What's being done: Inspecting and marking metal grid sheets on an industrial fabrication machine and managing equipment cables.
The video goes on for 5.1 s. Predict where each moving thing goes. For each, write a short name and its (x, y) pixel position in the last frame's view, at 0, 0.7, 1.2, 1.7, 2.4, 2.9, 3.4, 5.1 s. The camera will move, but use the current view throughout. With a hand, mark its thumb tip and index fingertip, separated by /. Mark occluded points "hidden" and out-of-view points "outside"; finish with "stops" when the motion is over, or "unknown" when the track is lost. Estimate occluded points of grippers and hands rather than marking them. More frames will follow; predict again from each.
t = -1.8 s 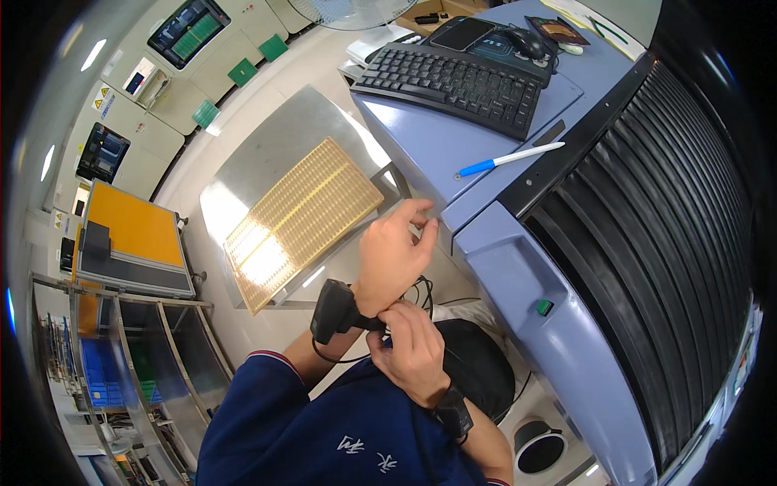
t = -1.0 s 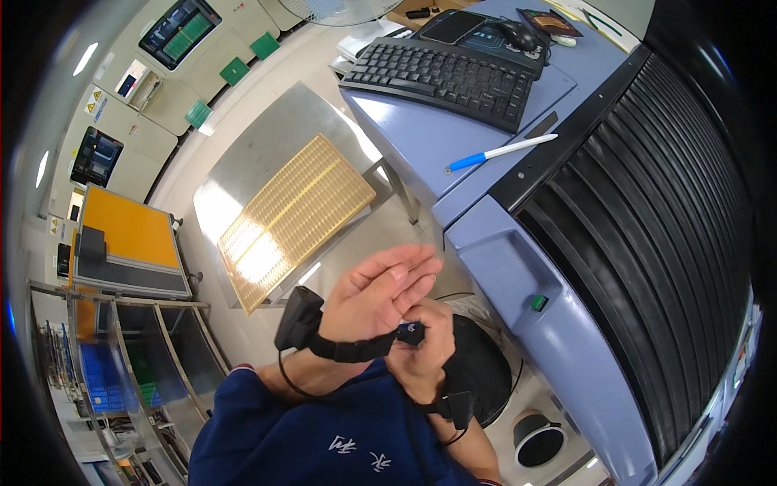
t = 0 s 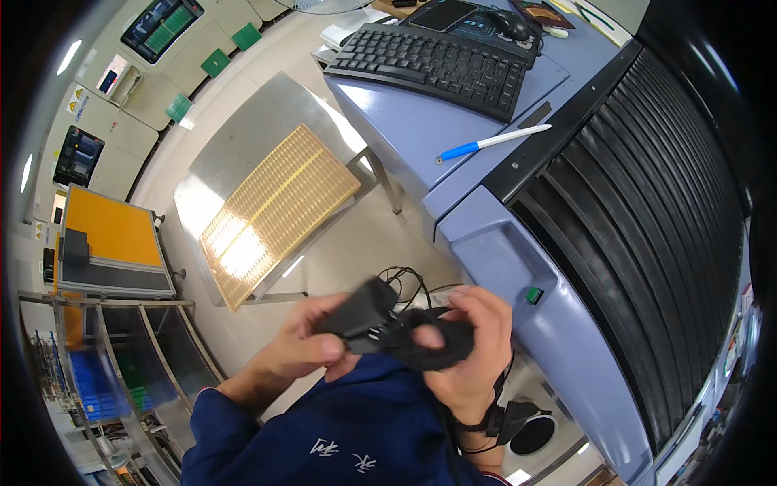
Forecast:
black wrist camera with strap: (362, 316) (501, 411) outside (365, 384) (63, 309) (52, 267) (47, 224) hidden
long black cable: (404, 287) (349, 313) (386, 297) (448, 320) (356, 303) (326, 311) (296, 320) (326, 277)
left hand: (325, 354)/(374, 296) (430, 449)/(485, 372) (425, 406)/(448, 394) (389, 328)/(426, 286) (63, 344)/(67, 301) unknown
right hand: (428, 322)/(448, 305) (435, 442)/(465, 397) outside (409, 407)/(393, 393) (380, 431)/(378, 405) (457, 348)/(446, 334) (339, 304)/(343, 265) unknown

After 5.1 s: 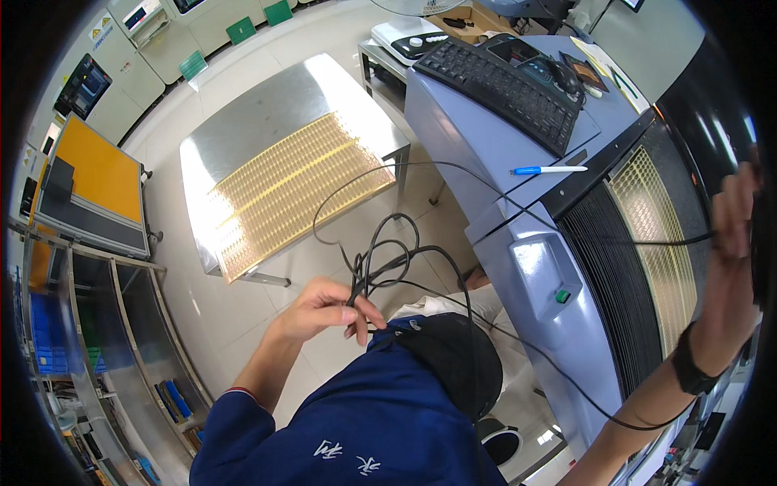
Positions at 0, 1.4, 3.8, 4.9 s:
long black cable: (379, 258) (319, 294) (384, 294) (327, 323)
left hand: (351, 315)/(367, 323) (308, 325)/(301, 351) (393, 277)/(392, 271) (335, 297)/(345, 296)

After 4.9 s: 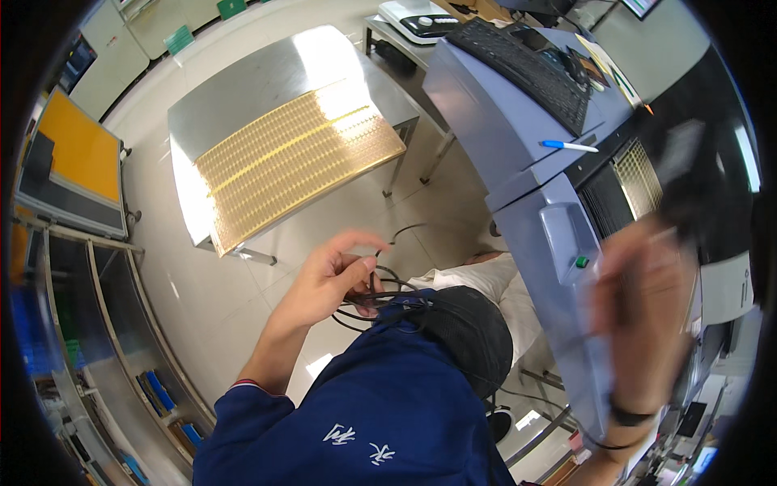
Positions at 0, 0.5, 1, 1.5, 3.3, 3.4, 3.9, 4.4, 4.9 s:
black wrist camera with strap: (690, 182) (427, 284) (490, 239) (490, 261) hidden hidden hidden (556, 269) (507, 240)
long black cable: (379, 286) (372, 302) (409, 319) (412, 323) (517, 295) (528, 283) (589, 276) (525, 270) (485, 251)
left hand: (373, 260)/(382, 259) (391, 252)/(400, 256) (419, 349)/(434, 315) (419, 388)/(430, 375) outside/(608, 69) outside/(660, 61) (718, 187)/(647, 107) (489, 145)/(489, 134) (638, 58)/outside
right hand: (639, 232)/(594, 257) (421, 330)/(424, 323) (492, 260)/(466, 266) (478, 294)/(465, 290) (507, 214)/(471, 200) (536, 243)/(590, 181) (610, 216)/(607, 204) (600, 249)/(597, 158) (490, 182)/(490, 193)

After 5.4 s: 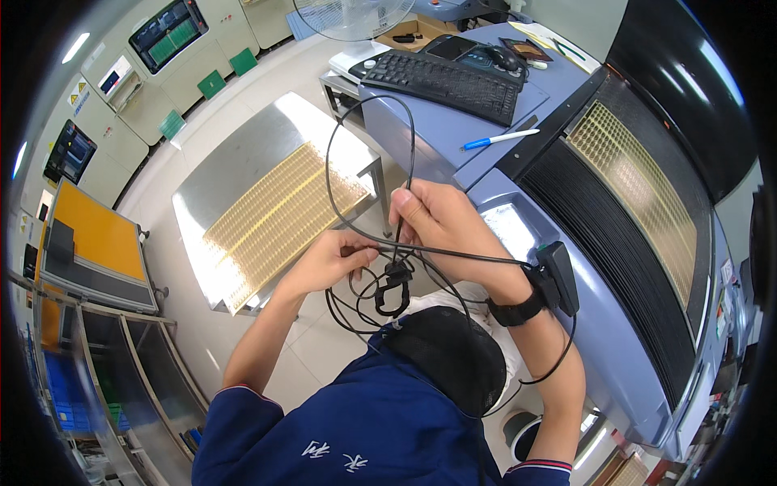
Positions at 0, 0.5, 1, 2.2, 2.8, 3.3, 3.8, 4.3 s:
black wrist camera with strap: (395, 279) (380, 289) (352, 265) hidden (254, 263) (518, 305) (424, 365) (372, 325)
long black cable: (386, 253) (378, 263) (378, 287) (505, 30) (340, 287) (300, 262) (285, 280) (282, 299)
left hand: (372, 256)/(378, 253) (377, 259)/(384, 262) (368, 290)/(381, 285) (407, 242)/(428, 216) (323, 79)/(333, 78) unknown
right hand: (394, 193)/(401, 223) (396, 172)/(392, 202) (492, 114)/(436, 153) (247, 80)/(202, 149) (433, 40)/(369, 127) (662, 62)/(696, 170) (557, 80)/(508, 133) (524, 63)/(498, 100)

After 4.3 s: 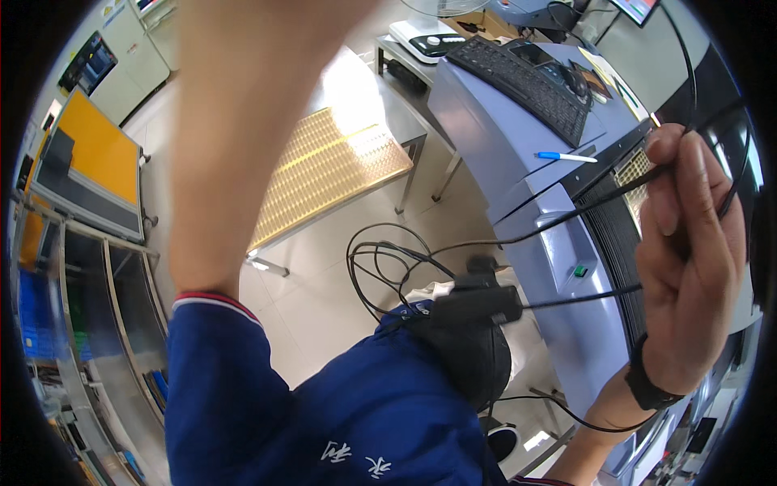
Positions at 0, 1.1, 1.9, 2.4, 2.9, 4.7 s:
black wrist camera with strap: (476, 305) (541, 284) (464, 277) (425, 265) (390, 253) hidden
long black cable: (395, 258) (422, 285) (423, 268) (398, 308) (414, 330) (403, 273)
left hand: outside (401, 315)/(390, 301) (419, 312)/(398, 303) (391, 367)/(386, 335) (383, 367)/(378, 334) (397, 289)/(405, 291)
right hand: (684, 150)/(652, 157) (707, 138)/(672, 101) (592, 101)/(549, 78) unknown

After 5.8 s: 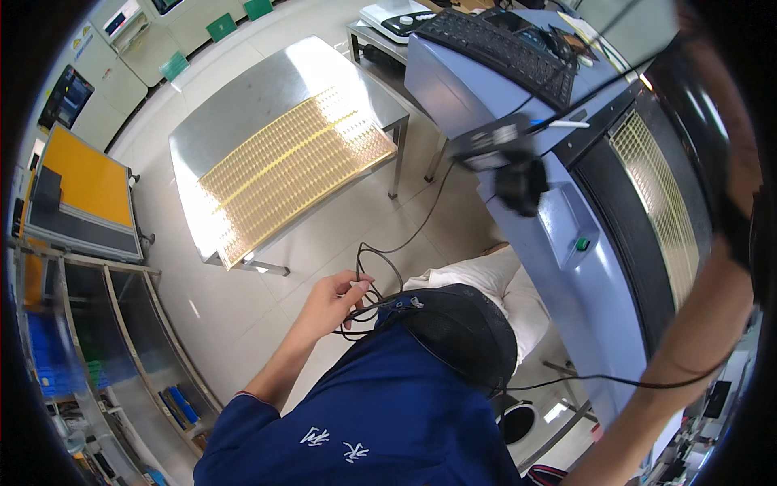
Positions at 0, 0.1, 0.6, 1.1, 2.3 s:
black wrist camera with strap: (498, 148) (633, 93) (669, 134) (701, 184) (320, 237)
long black cable: (370, 282) (356, 280) (364, 288) (363, 287) (344, 293)
left hand: (368, 288)/(369, 278) (363, 287)/(366, 282) (366, 281)/(367, 276) (367, 277)/(372, 294) (349, 306)/(357, 288)

